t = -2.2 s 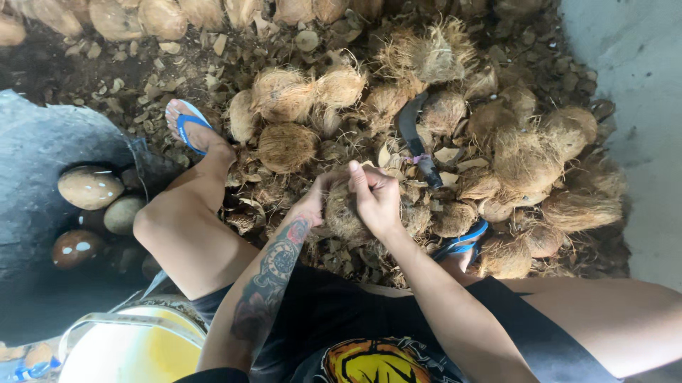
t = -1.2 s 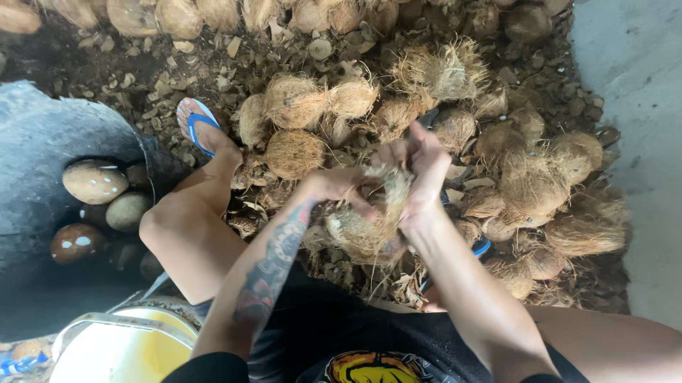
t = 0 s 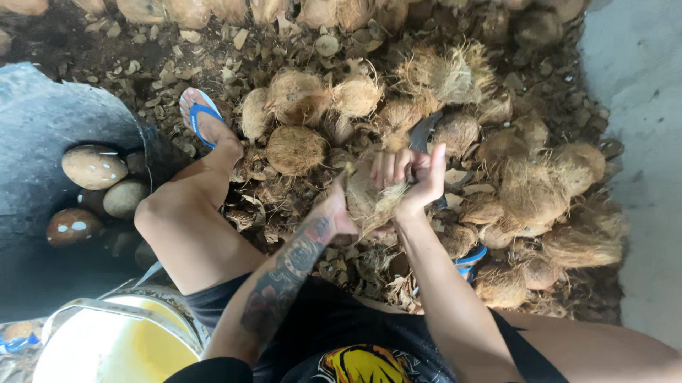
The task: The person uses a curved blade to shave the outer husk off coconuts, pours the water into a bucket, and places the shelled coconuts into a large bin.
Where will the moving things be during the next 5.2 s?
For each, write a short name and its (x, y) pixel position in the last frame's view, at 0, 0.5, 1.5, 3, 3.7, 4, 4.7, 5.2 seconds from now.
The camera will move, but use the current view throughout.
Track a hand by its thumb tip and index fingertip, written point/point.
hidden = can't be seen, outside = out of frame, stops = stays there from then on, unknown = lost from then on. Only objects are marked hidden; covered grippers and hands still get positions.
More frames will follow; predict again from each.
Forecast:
brown coconut: (369, 191) (364, 201) (323, 188) (336, 211) (326, 196) stops
curved blade with dark handle: (420, 136) (420, 136) (421, 150) (414, 232) (365, 243) (495, 306) (362, 233) (359, 228)
tuft of coconut husk fiber: (388, 199) (546, 137) (460, 80) stops
left hand: (359, 159)/(382, 186) (361, 171)/(373, 174) (296, 144)/(326, 150) (311, 177)/(338, 178) (304, 184)/(318, 181) (299, 182)/(315, 181) (313, 182)/(325, 179) (311, 172)/(325, 179)
right hand: (431, 151)/(399, 185) (640, 115)/(618, 127) (426, 167)/(441, 161) (388, 274)/(390, 276) (373, 286)/(373, 287) (392, 305)/(392, 310) (367, 284)/(371, 293) (371, 281)/(377, 276)

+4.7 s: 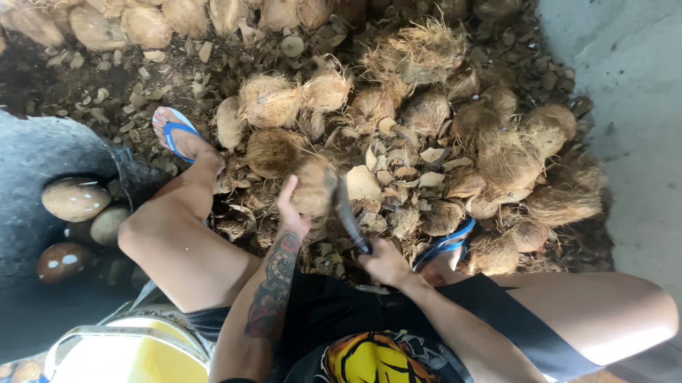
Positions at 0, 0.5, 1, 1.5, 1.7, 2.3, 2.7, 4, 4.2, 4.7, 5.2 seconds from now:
brown coconut: (313, 186) (309, 185) (310, 184) (316, 194) (314, 190) (294, 199) (307, 190) (305, 192) (307, 194) (311, 196) (315, 198)
curved blade with dark handle: (348, 216) (344, 211) (382, 242) (502, 326) (371, 229) (351, 227) (350, 223) (400, 229) (488, 293) (547, 331) (530, 284)
left hand: (293, 174)/(306, 170) (289, 164)/(306, 171) (277, 175)/(300, 173) (285, 176)/(307, 178) (277, 171)/(306, 172) (265, 172)/(288, 174) (267, 188)/(287, 182) (270, 173)/(294, 167) (272, 172)/(295, 168) (279, 180)/(295, 180) (295, 188)/(302, 186)
right hand: (359, 263)/(365, 272) (362, 259)/(369, 255) (373, 260)/(372, 266) (374, 268)/(379, 265) (370, 265)/(375, 283) (365, 277)/(378, 288) (361, 264)/(368, 257) (384, 271)/(389, 279) (386, 273)/(383, 279) (392, 274)/(394, 276) (408, 279)/(403, 287)

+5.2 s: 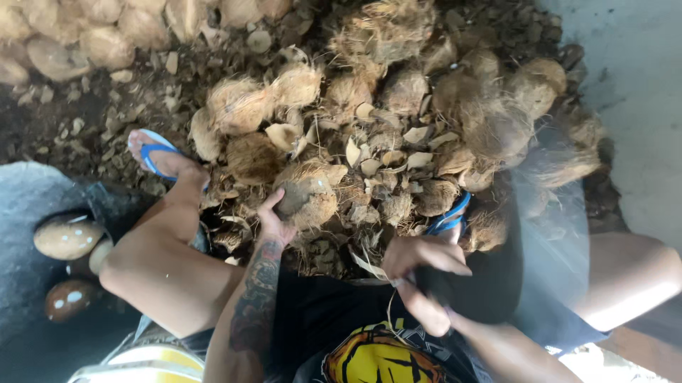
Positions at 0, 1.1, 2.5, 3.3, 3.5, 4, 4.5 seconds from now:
brown coconut: (305, 196) (298, 189) (294, 207) (295, 198) (284, 197) (301, 193) (307, 189)
curved blade with dark handle: (522, 266) (521, 283) (367, 224) (455, 278) (354, 227) (352, 226) (513, 337)
left hand: (282, 188)/(291, 185) (258, 180)/(283, 168) (260, 173)/(294, 166) (258, 185)/(283, 179) (253, 180)/(280, 171) (263, 177)/(293, 175) (274, 184)/(292, 176)
right hand: (396, 275)/(393, 283) (393, 280)/(389, 282) (382, 268)/(392, 284) (375, 278)/(379, 285) (372, 273)/(382, 276) (372, 272)/(375, 269) (372, 263)/(378, 263)

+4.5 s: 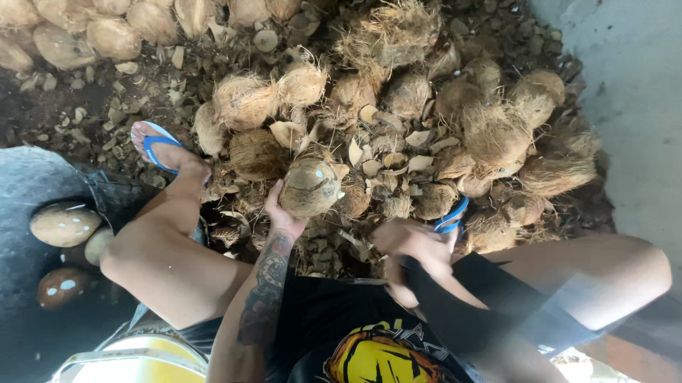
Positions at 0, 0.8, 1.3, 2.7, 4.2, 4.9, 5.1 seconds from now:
brown coconut: (310, 187) (303, 200) (302, 194) (301, 195) (315, 203) (311, 199) (315, 196)
curved blade with dark handle: (511, 335) (382, 226) (357, 219) (349, 217) (454, 223) (488, 286) (354, 220)
left hand: (278, 180)/(296, 175) (266, 175)/(294, 173) (276, 183)/(290, 180) (274, 179)/(292, 179) (284, 185)/(307, 184) (281, 184)/(300, 184) (291, 181)/(306, 181)
right hand: (374, 259)/(380, 260) (385, 264)/(396, 277) (361, 258)/(371, 273) (369, 263)/(373, 266) (395, 271)/(399, 278) (372, 275)/(380, 279) (366, 275)/(376, 289)

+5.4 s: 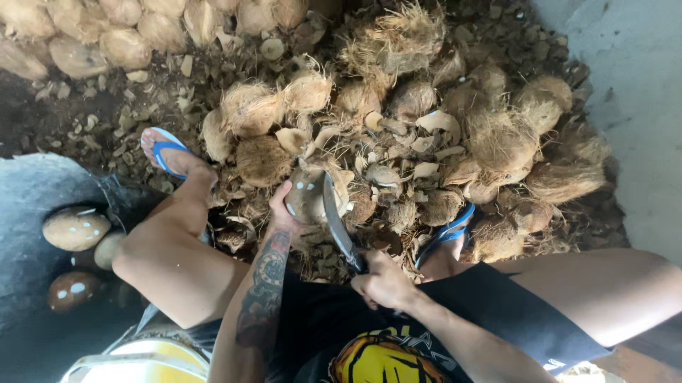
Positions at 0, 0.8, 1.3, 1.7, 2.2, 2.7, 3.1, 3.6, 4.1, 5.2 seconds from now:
brown coconut: (313, 195) (306, 204) (319, 199) (310, 183) (317, 187) (309, 194) (314, 209) (307, 195) (311, 190) (303, 196)
curved blade with dark handle: (336, 226) (365, 225) (356, 225) (334, 214) (560, 314) (409, 196) (377, 218) (373, 239) (363, 231) (346, 223)
left hand: (289, 176)/(307, 173) (265, 179)/(294, 174) (301, 194)/(310, 185) (280, 183)/(299, 170) (286, 176)/(310, 171) (278, 175)/(300, 172) (289, 185)/(306, 183) (274, 175)/(290, 172) (281, 181)/(300, 179) (283, 178)/(299, 179)
right hand: (356, 287)/(361, 289) (377, 268)/(386, 281) (368, 270)/(382, 288) (348, 285)/(354, 287) (399, 261)/(403, 270) (385, 257)/(390, 268) (381, 266)/(387, 280) (367, 266)/(375, 280) (371, 252)/(382, 269) (372, 273)/(380, 271)

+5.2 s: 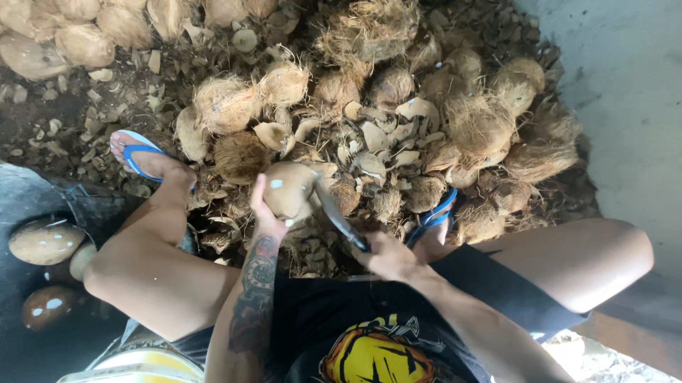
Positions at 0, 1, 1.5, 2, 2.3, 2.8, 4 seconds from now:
brown coconut: (290, 191) (308, 209) (307, 220) (304, 223) (303, 200) (302, 204) (290, 194)
curved blade with dark handle: (335, 216) (438, 215) (360, 239) (364, 220) (522, 319) (369, 186) (336, 232)
left hand: (268, 174)/(284, 175) (293, 188)/(303, 189) (303, 189)/(308, 198) (285, 195)/(298, 192) (283, 183)/(294, 182) (273, 181)/(299, 182) (257, 187)/(279, 181)
right hand: (363, 264)/(371, 261) (385, 262)/(391, 272) (385, 292)/(393, 296) (386, 272)/(402, 278) (380, 272)/(380, 271) (372, 261)/(369, 249) (360, 276)/(357, 260)

